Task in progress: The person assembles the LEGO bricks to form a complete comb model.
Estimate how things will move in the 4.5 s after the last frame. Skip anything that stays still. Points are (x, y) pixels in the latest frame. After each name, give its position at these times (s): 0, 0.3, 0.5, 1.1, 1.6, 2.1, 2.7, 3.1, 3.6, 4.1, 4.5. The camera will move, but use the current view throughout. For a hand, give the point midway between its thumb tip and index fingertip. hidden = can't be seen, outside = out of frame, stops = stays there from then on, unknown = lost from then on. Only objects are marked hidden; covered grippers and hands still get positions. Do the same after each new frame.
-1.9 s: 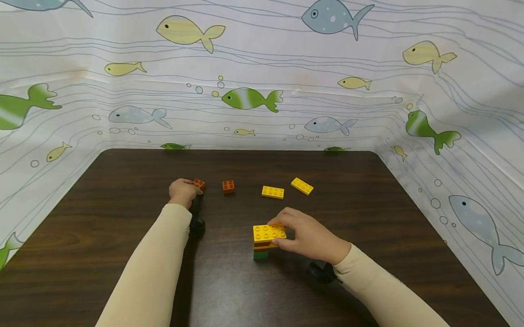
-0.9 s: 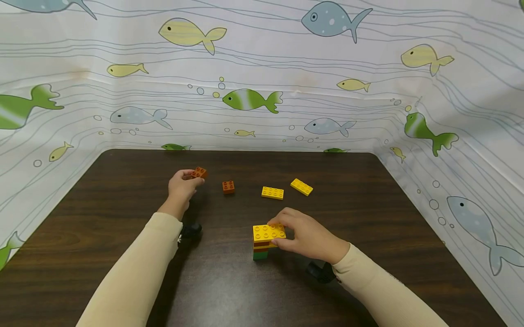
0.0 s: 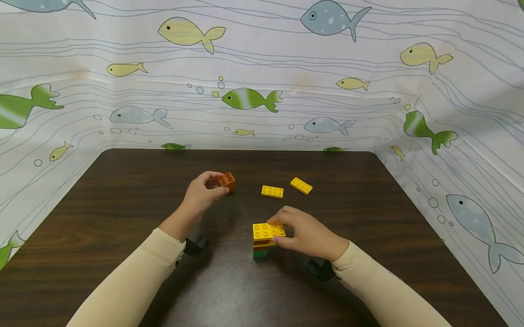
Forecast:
brown square brick: (226, 180) (239, 191) (248, 202) (258, 222) (260, 225) stops
left hand: (219, 183) (233, 196) (242, 206) (252, 227) (254, 230) stops
right hand: (266, 235) (266, 235) (266, 235) (266, 235) (267, 235) (267, 235) (263, 232) (263, 231) (262, 231) (262, 231) (266, 211)

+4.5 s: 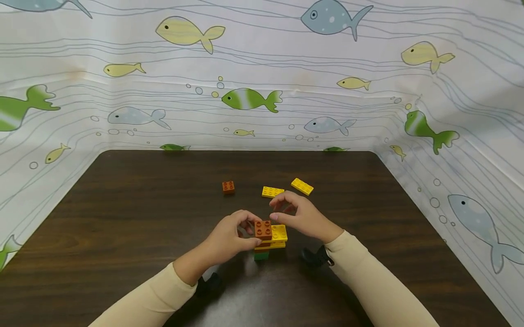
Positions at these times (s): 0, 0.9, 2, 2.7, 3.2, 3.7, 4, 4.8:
flat yellow rectangular brick: (273, 192) (273, 192) (272, 192) (274, 193) (271, 190) (270, 195) (274, 205) (273, 225)
right hand: (267, 213) (270, 188) (268, 194) (271, 194) (268, 192) (268, 198) (272, 210) (270, 229)

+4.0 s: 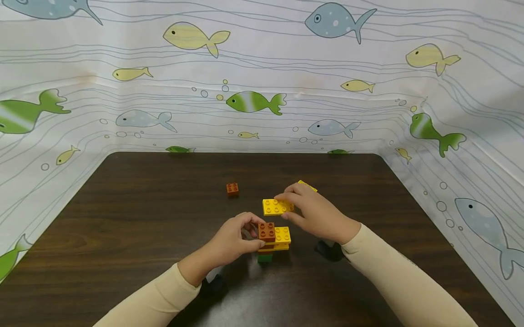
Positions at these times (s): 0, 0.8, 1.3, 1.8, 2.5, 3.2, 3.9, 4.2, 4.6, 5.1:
flat yellow rectangular brick: (278, 206) (276, 226) stops
left hand: (260, 237) (259, 237) (259, 237) (260, 236) (260, 232) (259, 233) (255, 232) (241, 219) (225, 195) (222, 183)
right hand: (275, 211) (274, 230) stops

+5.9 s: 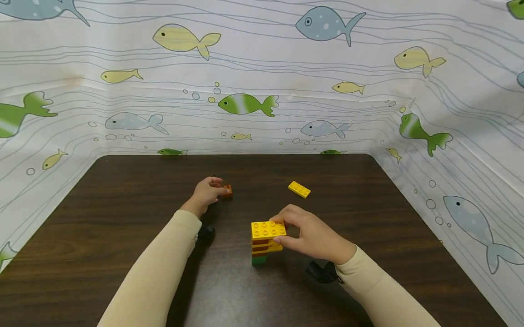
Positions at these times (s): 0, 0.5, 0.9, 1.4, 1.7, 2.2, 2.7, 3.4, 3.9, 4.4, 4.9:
brown square brick: (227, 191) (226, 190) (226, 191) (226, 191) (226, 187) (225, 180) (232, 181) (250, 197) (258, 213) (260, 222) (261, 225)
left hand: (220, 186) (220, 190) (221, 193) (220, 193) (219, 189) (220, 182) (226, 183) (245, 201) (253, 217) (255, 228) (256, 232)

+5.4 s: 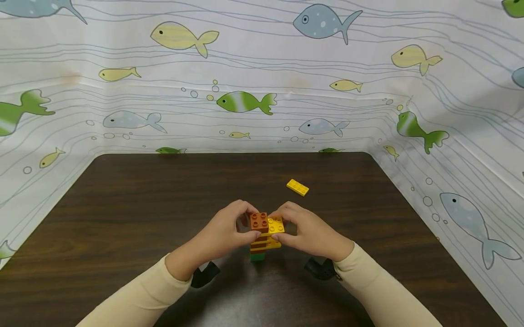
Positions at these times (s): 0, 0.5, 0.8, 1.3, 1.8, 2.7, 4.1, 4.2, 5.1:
right hand: (266, 231) (259, 227) (258, 227) (258, 227) (258, 227) (279, 184) (293, 184) stops

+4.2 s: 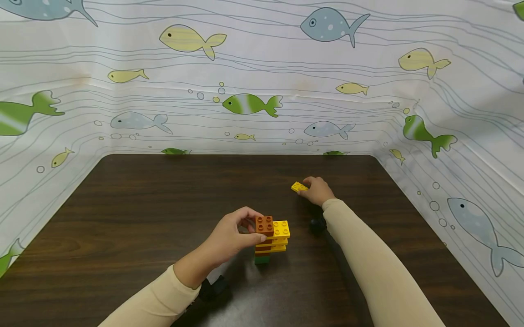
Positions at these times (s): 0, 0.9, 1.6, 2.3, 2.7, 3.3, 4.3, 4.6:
flat yellow rectangular brick: (301, 189) (302, 189) (295, 183) (287, 193) (286, 203) (279, 213) (274, 220) (274, 220)
right hand: (298, 187) (299, 189) (292, 184) (285, 196) (284, 208) (276, 219) (270, 225) (271, 225)

